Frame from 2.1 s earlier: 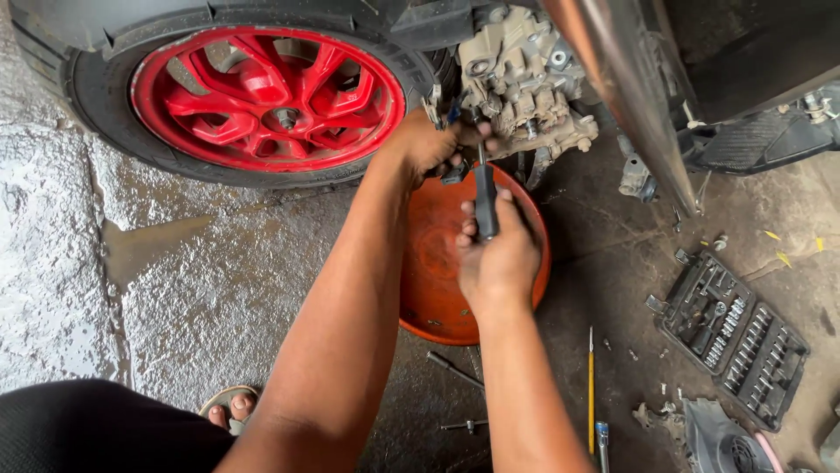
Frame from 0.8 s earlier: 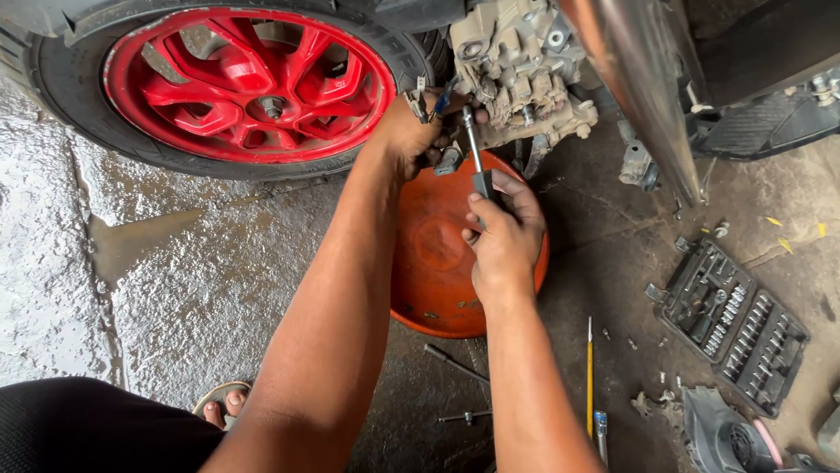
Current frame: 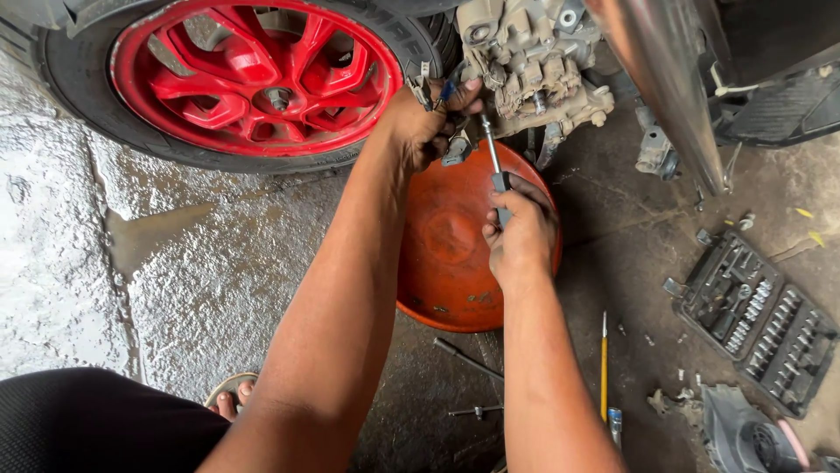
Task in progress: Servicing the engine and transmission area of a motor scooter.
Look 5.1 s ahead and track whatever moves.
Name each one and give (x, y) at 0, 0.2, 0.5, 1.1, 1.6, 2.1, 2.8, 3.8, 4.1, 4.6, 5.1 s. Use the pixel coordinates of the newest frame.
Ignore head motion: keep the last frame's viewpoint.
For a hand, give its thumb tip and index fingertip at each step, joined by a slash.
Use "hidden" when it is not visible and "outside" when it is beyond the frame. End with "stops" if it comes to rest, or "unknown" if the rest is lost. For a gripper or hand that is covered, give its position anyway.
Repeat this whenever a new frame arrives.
socket driver with dark handle: (497, 176) (495, 171) (492, 169) (493, 170) (494, 171) (498, 171) (508, 169) (515, 162) (508, 166) stops
wire bundle with connectors: (428, 91) (433, 95) (441, 91) (447, 90) (447, 92) (450, 92) (443, 85) stops
left hand: (477, 79)/(470, 99) (478, 81)/(479, 101) (480, 83)/(485, 99) (482, 84)/(489, 98) (482, 82)/(481, 105) (485, 98)/(487, 104) (479, 182)/(485, 206) (516, 155)/(517, 173) (516, 163)/(508, 181) (499, 156)/(505, 170) (501, 149)/(512, 155)
right hand: (499, 197)/(507, 180) (497, 189)/(501, 176) (500, 186)/(495, 179) (503, 180)/(492, 173) (504, 170)/(498, 172) (509, 163)/(502, 169) (506, 171)/(514, 168) (541, 200)/(518, 202) (516, 196)/(522, 198) (531, 195)/(503, 204) (530, 194)/(502, 199)

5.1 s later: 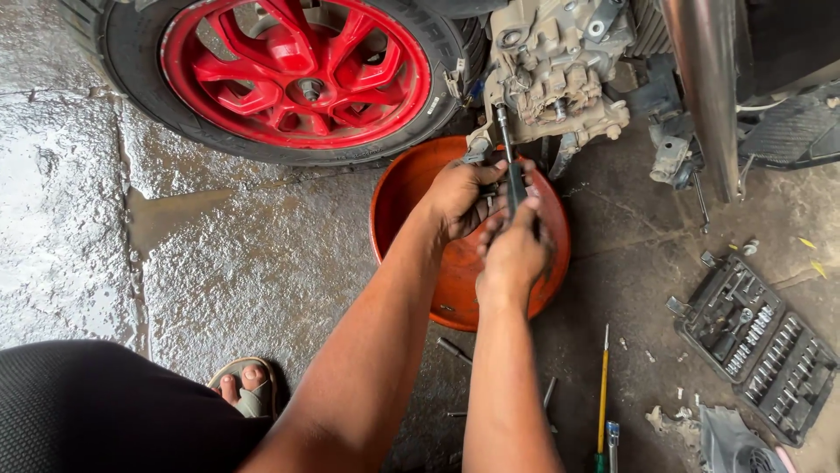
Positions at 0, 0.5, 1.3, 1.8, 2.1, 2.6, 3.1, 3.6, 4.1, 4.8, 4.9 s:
socket driver with dark handle: (512, 167) (510, 169) (516, 185) (533, 197) (521, 201) (525, 200) (501, 210) (480, 248) (470, 254) (502, 178) (507, 180)
left hand: (508, 156)/(517, 162) (502, 148)/(511, 152) (509, 158)/(520, 179) (520, 168)/(524, 185) (515, 175)/(527, 191) (515, 170)/(526, 179) (491, 191)/(509, 193) (484, 216)/(500, 222) (472, 219)/(481, 235) (501, 147)/(496, 153) (506, 147)/(500, 155)
right hand: (532, 198)/(506, 202) (543, 204)/(507, 210) (519, 220)/(525, 215) (550, 224)/(546, 227) (546, 227)/(515, 243) (553, 224)/(522, 244) (531, 231)/(513, 235) (511, 123)/(510, 123) (505, 232)/(501, 245) (509, 206)/(499, 210) (520, 202)/(504, 198)

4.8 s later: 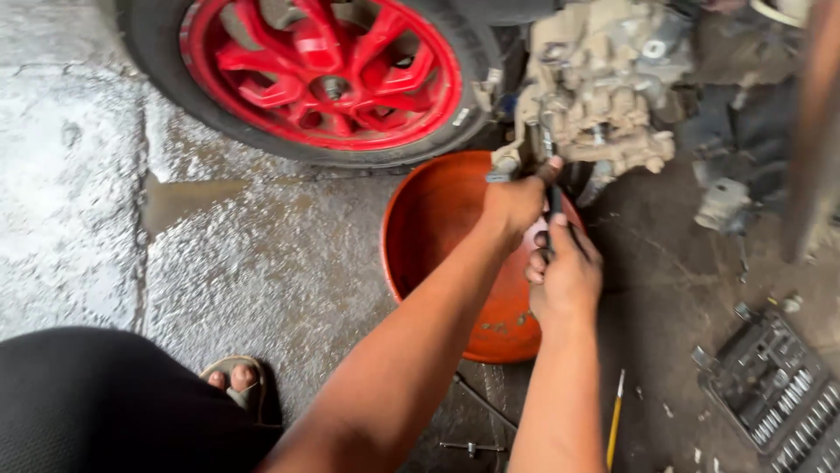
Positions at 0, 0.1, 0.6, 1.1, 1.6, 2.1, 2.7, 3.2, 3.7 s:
socket driver with dark handle: (553, 188) (558, 190) (559, 196) (557, 188) (563, 228) (576, 237) (585, 255) stops
left hand: (555, 156)/(548, 162) (561, 156)/(553, 165) (572, 178)/(565, 181) (564, 182)/(555, 197) (556, 215)/(554, 219) (565, 214)/(557, 229) (591, 228)/(595, 236) (587, 227)/(589, 232) (594, 227)/(585, 232)
right hand: (557, 217)/(546, 220) (570, 214)/(552, 208) (571, 217)/(556, 216) (556, 222)/(567, 228) (584, 245)/(565, 241) (585, 262)/(580, 259) (605, 278)/(567, 277) (593, 270)/(568, 277) (587, 270)/(565, 278)

